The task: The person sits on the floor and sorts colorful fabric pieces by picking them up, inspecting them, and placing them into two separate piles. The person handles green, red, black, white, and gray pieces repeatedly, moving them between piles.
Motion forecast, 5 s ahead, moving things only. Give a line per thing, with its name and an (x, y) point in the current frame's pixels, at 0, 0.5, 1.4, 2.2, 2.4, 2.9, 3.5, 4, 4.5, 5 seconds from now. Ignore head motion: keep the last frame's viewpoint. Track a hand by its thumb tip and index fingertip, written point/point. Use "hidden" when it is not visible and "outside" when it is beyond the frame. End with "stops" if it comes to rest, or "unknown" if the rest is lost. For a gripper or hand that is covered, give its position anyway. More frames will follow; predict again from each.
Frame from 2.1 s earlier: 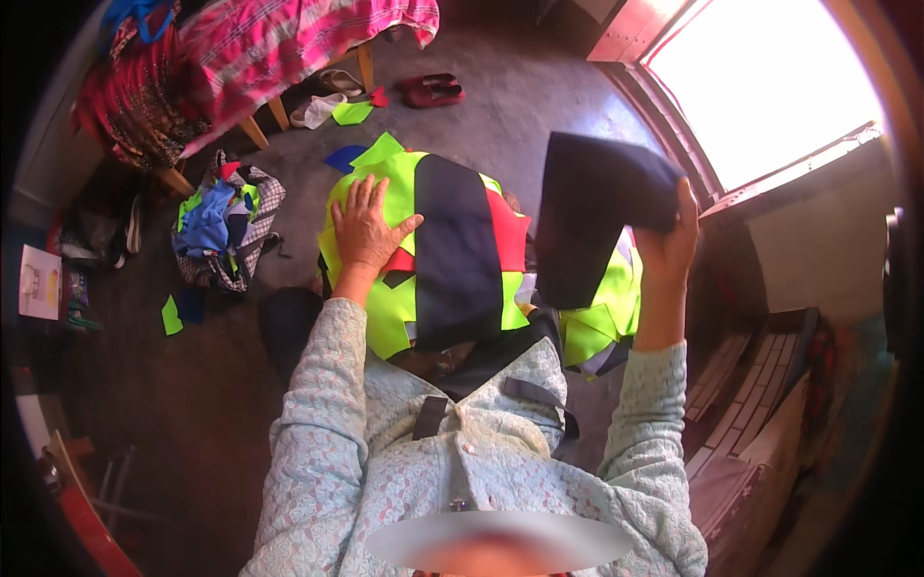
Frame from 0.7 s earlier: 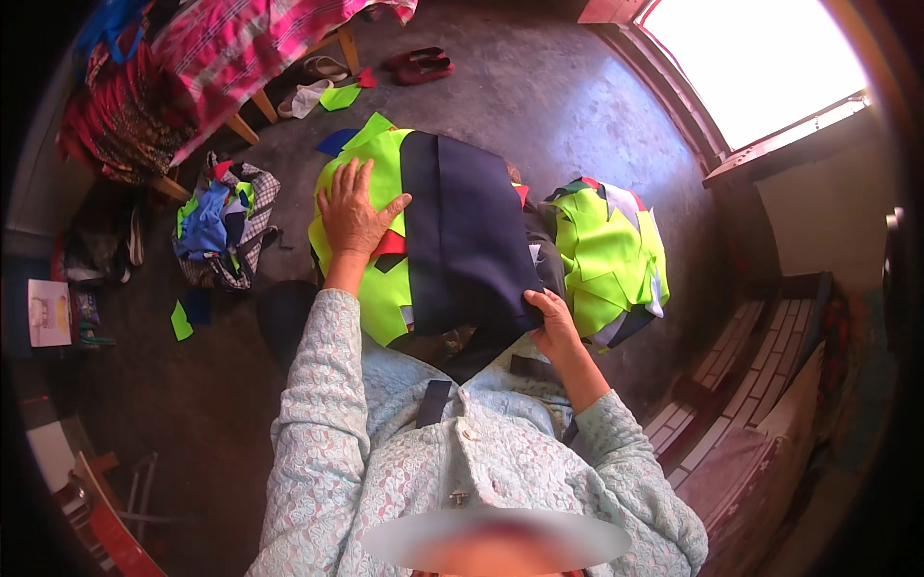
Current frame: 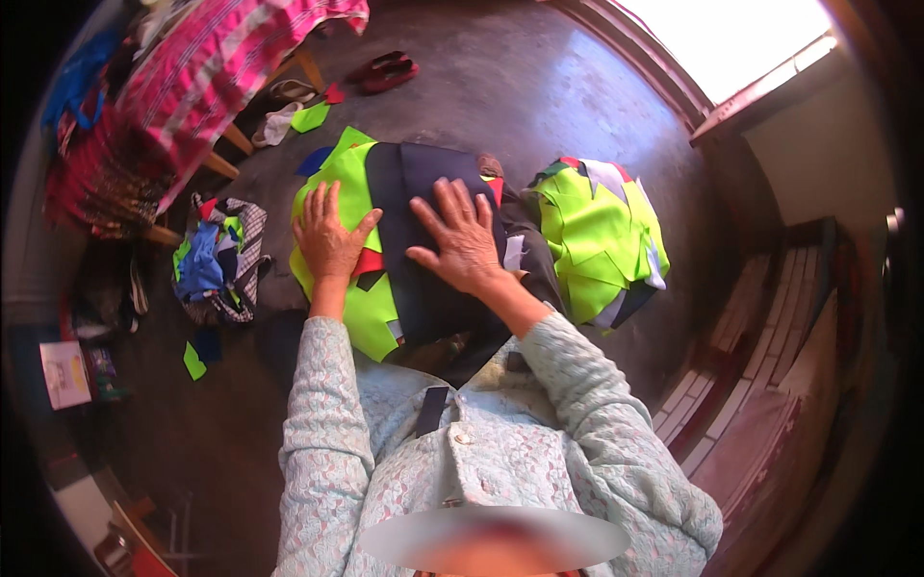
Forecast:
neon green fabric piece: (599, 248) (599, 248) (592, 236) (606, 184) (565, 231) (482, 326) (357, 252) (367, 292) (376, 303) (376, 303)
left hand: (378, 213)/(334, 184) (353, 216)/(322, 185) unknown
right hand: (413, 253)/(419, 201) (403, 250)/(410, 201) (592, 263)/(588, 234) (636, 179)/(632, 176) (572, 200)/(571, 192) (476, 321)/(467, 292) (430, 266)/(412, 260) (410, 332)/(401, 328) (463, 313)/(466, 306) (631, 282)/(630, 267)

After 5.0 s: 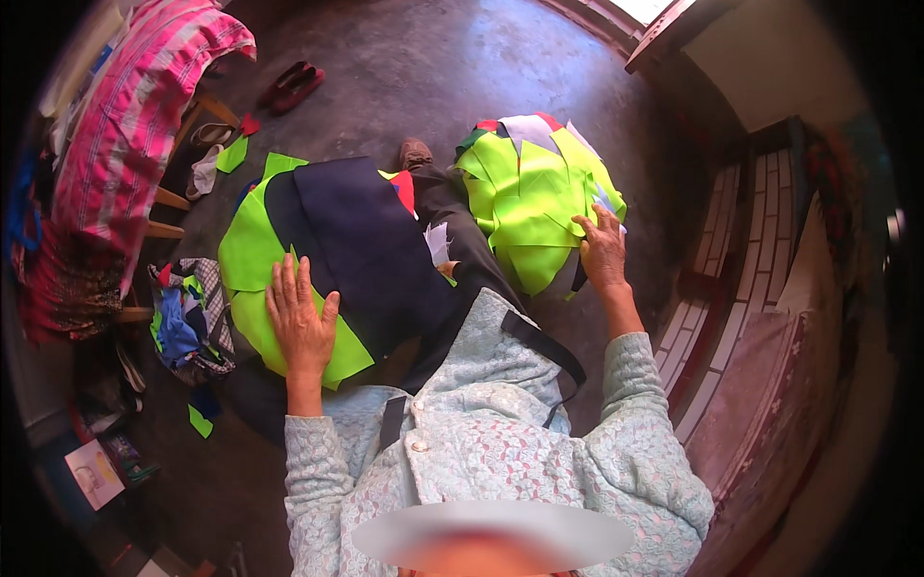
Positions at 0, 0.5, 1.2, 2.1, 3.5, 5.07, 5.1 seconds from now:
neon green fabric piece: (575, 219) (572, 179) (386, 317) (275, 294) (261, 307) stops
white triangular fabric piece: (605, 205) (605, 205) (605, 205) (605, 205) (605, 205) (345, 310) (345, 309)
right hand: (586, 237)/(581, 221) (584, 177)/(581, 174) (413, 306)/(415, 298) (462, 254)/(459, 251) (607, 222)/(611, 222) (354, 300)/(331, 267) (354, 299)/(331, 265)

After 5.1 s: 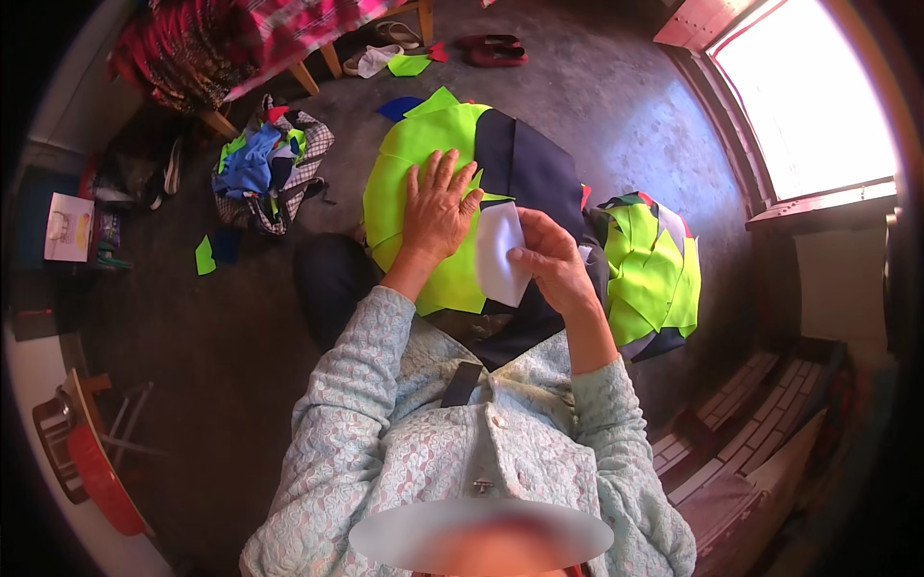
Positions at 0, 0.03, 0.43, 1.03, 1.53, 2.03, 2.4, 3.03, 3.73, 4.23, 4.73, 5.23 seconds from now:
neon green fabric piece: hidden hidden hidden (649, 301) (649, 301) (649, 288) (659, 184) (509, 137) (502, 145) stops
left hand: (483, 194)/(473, 163) (482, 193)/(473, 163) (486, 211)/(470, 165) (479, 211)/(463, 164) (478, 210)/(463, 164) (481, 211)/(464, 165) (491, 212)/(472, 165) (494, 212)/(474, 167) (482, 212)/(474, 171) (475, 211)/(467, 171) stops
right hand: (511, 253)/(506, 214) (510, 252)/(505, 212) (497, 251)/(511, 205) (622, 293)/(632, 272) (608, 306)/(637, 277) (645, 289)/(649, 280) (668, 191)/(674, 178) (508, 191)/(493, 180) (497, 208)/(486, 194) (673, 293)/(687, 282) (664, 282)/(682, 282) (685, 294)/(687, 292)

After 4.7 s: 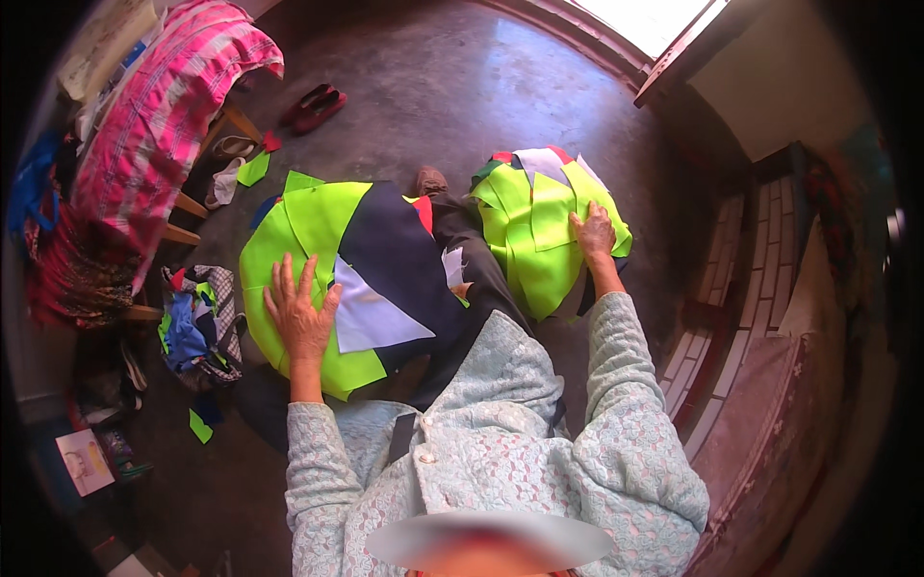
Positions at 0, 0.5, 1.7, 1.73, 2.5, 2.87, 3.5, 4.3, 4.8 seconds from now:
neon green fabric piece: (599, 209) (599, 203) (338, 251) (338, 250) (354, 256) stops
left hand: (338, 288)/(310, 258) (339, 288)/(312, 260) (336, 285)/(326, 267) (341, 284)/(329, 265) (347, 291)/(334, 271) (332, 276)/(310, 250) (337, 280)/(315, 253) unknown
right hand: (572, 215)/(591, 203) (604, 210)/(605, 207) (358, 331)/(341, 295) (361, 328)/(343, 295) (332, 254)/(319, 227) (332, 257)/(318, 229) (302, 294)/(290, 259) (344, 253)/(335, 214) (336, 269)/(328, 233)

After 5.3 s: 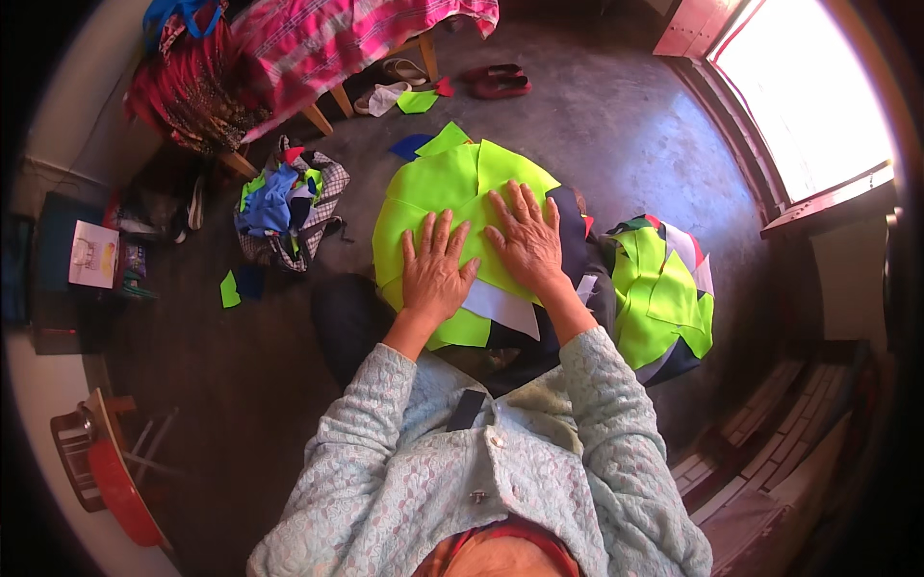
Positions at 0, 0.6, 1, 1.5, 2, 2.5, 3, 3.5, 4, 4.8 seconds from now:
neon green fabric piece: (674, 291) (674, 291) (674, 291) (674, 291) (674, 291) (678, 284) (703, 288) (564, 177) (538, 223) (545, 224)
right hand: (490, 231)/(496, 194) (493, 276)/(497, 237) (493, 277)/(498, 237) (499, 285)/(507, 242) (647, 292)/(682, 287) (669, 293)/(674, 289) (718, 290)/(709, 280) (620, 194)/(599, 178) (569, 235)/(575, 209) (502, 262)/(511, 221)

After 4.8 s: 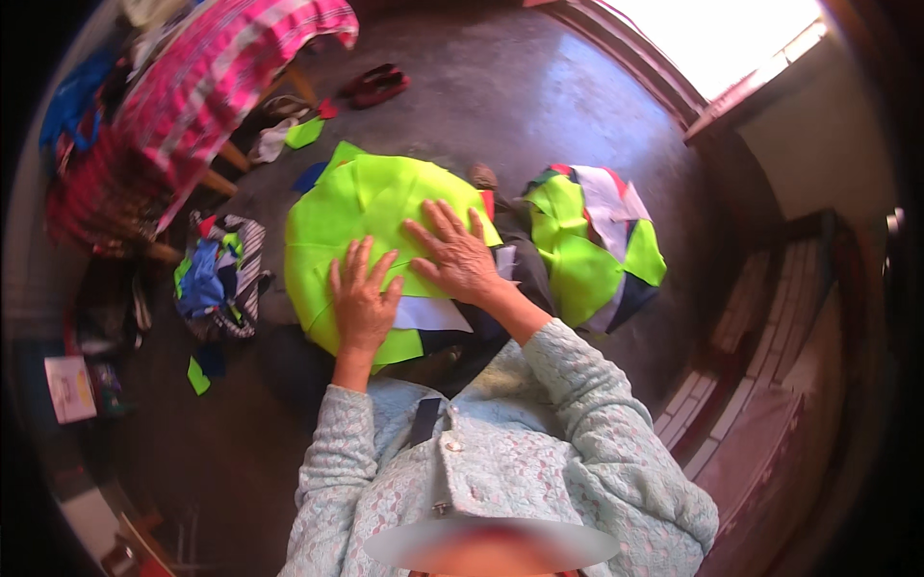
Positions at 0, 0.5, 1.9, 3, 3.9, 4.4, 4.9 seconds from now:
neon green fabric piece: (644, 254) (644, 254) (669, 257) (397, 297) (425, 289) stops
right hand: (415, 265)/(410, 222) (482, 242)/(487, 205) (699, 251)/(691, 249) (405, 300)/(398, 251) (397, 321)/(401, 255) (588, 265)/(605, 246) (597, 265)/(621, 255)

